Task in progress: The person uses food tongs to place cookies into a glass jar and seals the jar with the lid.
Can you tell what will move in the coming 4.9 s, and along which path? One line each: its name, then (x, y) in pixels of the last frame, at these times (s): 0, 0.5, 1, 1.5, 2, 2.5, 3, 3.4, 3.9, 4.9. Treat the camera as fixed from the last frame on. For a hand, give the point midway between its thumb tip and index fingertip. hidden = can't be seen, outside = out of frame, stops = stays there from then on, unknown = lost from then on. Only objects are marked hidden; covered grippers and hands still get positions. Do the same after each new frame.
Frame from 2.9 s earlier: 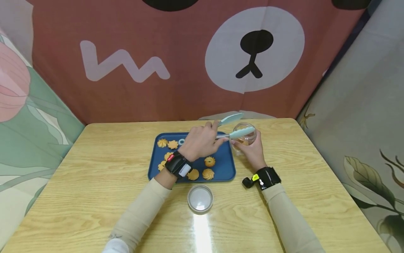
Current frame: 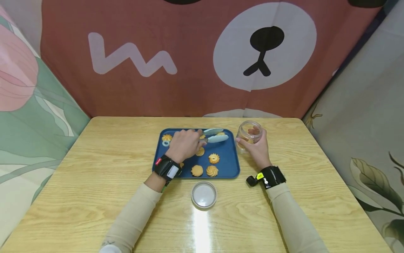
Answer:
light blue food tongs: (201, 138) (201, 132) (207, 128) (221, 129) (221, 131) (214, 132) (199, 143) (191, 151) (188, 154) (190, 150)
golden butter cookie: (220, 134) (221, 126) (233, 119) (246, 123) hidden hidden hidden hidden hidden hidden
left hand: (205, 139) (205, 132) (214, 126) (227, 129) (227, 131) (221, 130) (208, 142) (200, 154) (198, 157) (199, 153)

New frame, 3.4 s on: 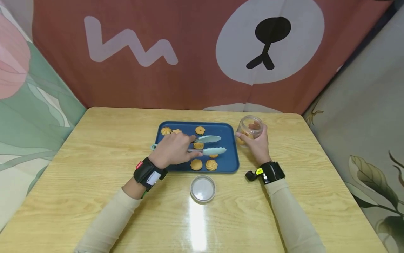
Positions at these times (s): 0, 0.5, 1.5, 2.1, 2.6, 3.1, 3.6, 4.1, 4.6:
light blue food tongs: (191, 145) (189, 149) (191, 144) (197, 138) (209, 130) (220, 126) (226, 125) (222, 125) (217, 127)
golden butter cookie: (213, 154) (213, 154) (215, 146) (224, 136) (237, 126) (248, 122) (252, 120) hidden hidden
left hand: (200, 149) (198, 152) (199, 147) (205, 138) (217, 130) (228, 126) (233, 123) (230, 125) (225, 127)

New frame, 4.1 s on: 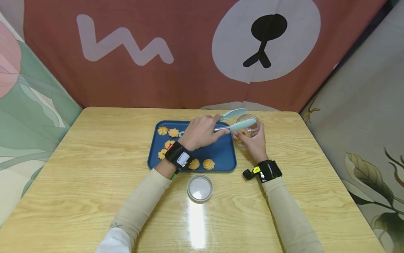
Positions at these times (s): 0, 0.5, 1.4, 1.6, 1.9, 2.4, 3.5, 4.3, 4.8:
light blue food tongs: (219, 124) (213, 127) (184, 154) (181, 157) (181, 158) (181, 157) (190, 142) (217, 123) (226, 121)
golden butter cookie: (209, 164) (209, 164) (209, 164) (209, 164) (209, 164) (207, 159) (215, 141) (241, 122) (247, 119)
left hand: (227, 124) (222, 127) (196, 156) (192, 161) (192, 162) (192, 160) (200, 143) (225, 125) (234, 122)

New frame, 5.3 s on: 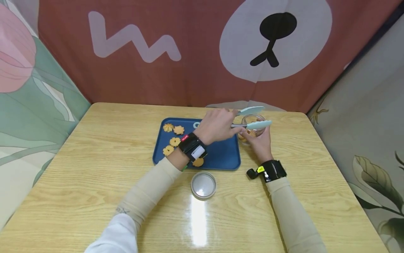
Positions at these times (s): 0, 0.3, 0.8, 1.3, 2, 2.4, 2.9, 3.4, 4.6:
light blue food tongs: (235, 120) (233, 120) (215, 124) (195, 137) (179, 144) (175, 143) (171, 140) (174, 138) (213, 122)
golden butter cookie: (200, 141) (200, 141) (200, 141) (200, 141) (200, 141) (195, 140) (194, 135) (197, 133) (241, 119)
left hand: (242, 122) (240, 122) (225, 125) (204, 138) (187, 148) (183, 146) (180, 143) (183, 140) (224, 125)

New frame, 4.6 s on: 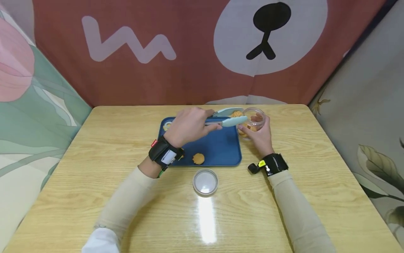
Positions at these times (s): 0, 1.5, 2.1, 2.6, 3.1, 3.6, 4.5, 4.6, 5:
light blue food tongs: (210, 119) (229, 113) (203, 117) (188, 127) (183, 129) (183, 130) (193, 124) (195, 123) (205, 118)
golden butter cookie: (201, 124) (201, 124) (201, 124) (201, 124) (201, 124) (201, 124) (215, 118) (218, 117) (229, 112)
left hand: (221, 122) (235, 120) (213, 117) (195, 131) (189, 136) (188, 137) (199, 127) (201, 125) (212, 121)

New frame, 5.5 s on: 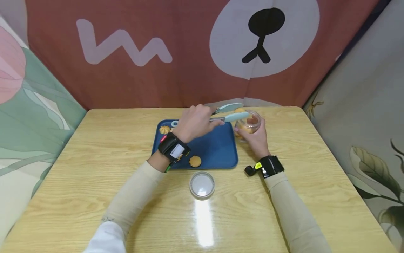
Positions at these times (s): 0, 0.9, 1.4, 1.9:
light blue food tongs: (215, 116) (227, 115) (227, 116) (211, 122)
golden butter cookie: (240, 111) (249, 114) hidden hidden
left hand: (222, 119) (231, 122) (232, 124) (219, 129)

